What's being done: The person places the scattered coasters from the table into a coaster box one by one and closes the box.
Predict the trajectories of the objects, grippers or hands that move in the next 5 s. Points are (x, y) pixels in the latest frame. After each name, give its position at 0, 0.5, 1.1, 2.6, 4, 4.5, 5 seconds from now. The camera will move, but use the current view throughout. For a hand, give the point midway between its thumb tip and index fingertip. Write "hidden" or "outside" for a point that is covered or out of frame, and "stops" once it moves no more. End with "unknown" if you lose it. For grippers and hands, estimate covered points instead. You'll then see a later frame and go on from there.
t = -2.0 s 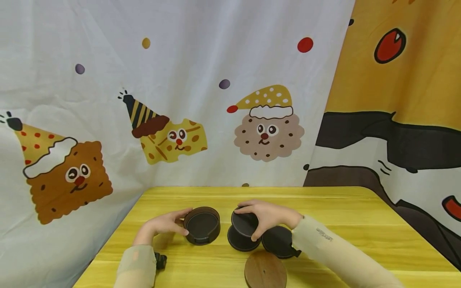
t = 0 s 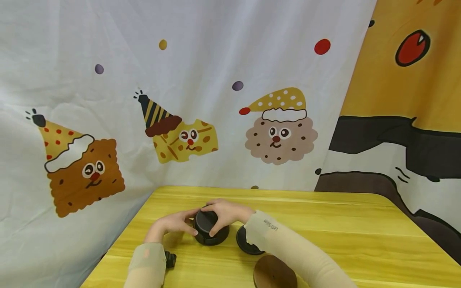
dark round coaster: (293, 246) (293, 246) (293, 246) (293, 246) (295, 241) (296, 229) (295, 218)
right hand: (205, 223) (203, 225) (205, 222) (287, 242) (290, 244) (293, 233) (292, 222)

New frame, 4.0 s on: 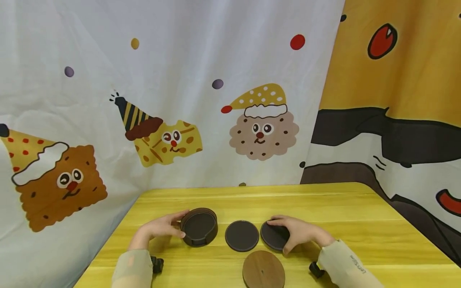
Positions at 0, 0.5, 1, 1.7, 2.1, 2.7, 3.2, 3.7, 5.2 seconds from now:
dark round coaster: (277, 235) (277, 224) (275, 213) (269, 207) (256, 207) (234, 210) (211, 213) (197, 219) (194, 225)
right hand: (277, 238) (279, 228) (277, 216) (270, 210) (258, 210) (235, 215) (212, 217) (198, 222) (195, 225)

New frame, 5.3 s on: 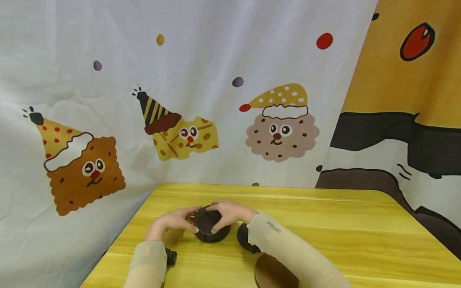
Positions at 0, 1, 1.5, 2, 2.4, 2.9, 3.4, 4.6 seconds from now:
dark round coaster: (253, 238) (253, 238) (254, 236) (255, 226) (257, 213) (253, 206) (239, 205) (207, 219)
right hand: (210, 221) (251, 239) (252, 240) (253, 228) (257, 217) (253, 209) (238, 208) (207, 222)

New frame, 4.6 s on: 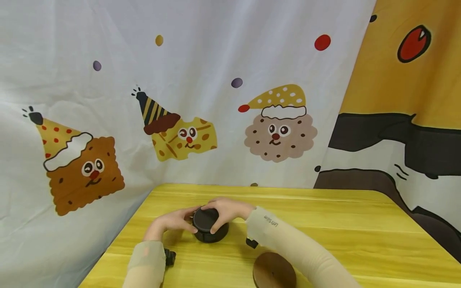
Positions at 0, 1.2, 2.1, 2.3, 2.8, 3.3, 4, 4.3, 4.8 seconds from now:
round wooden lid: (274, 273) (274, 273) (274, 273) (274, 273) (274, 273) (274, 274) (269, 251) (269, 244) (271, 234)
right hand: (205, 222) (213, 219) (257, 243) (264, 256) (273, 281) (272, 282) (269, 257) (269, 250) (271, 241)

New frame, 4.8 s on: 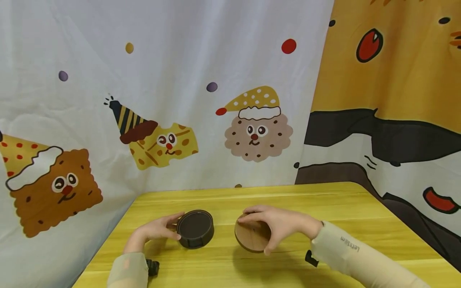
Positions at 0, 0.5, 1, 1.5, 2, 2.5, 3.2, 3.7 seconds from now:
round wooden lid: (254, 233) (250, 228) (237, 230) (219, 227) (203, 224) (192, 223) stops
right hand: (252, 239) (249, 235) (236, 237) (218, 233) (202, 229) (190, 227) stops

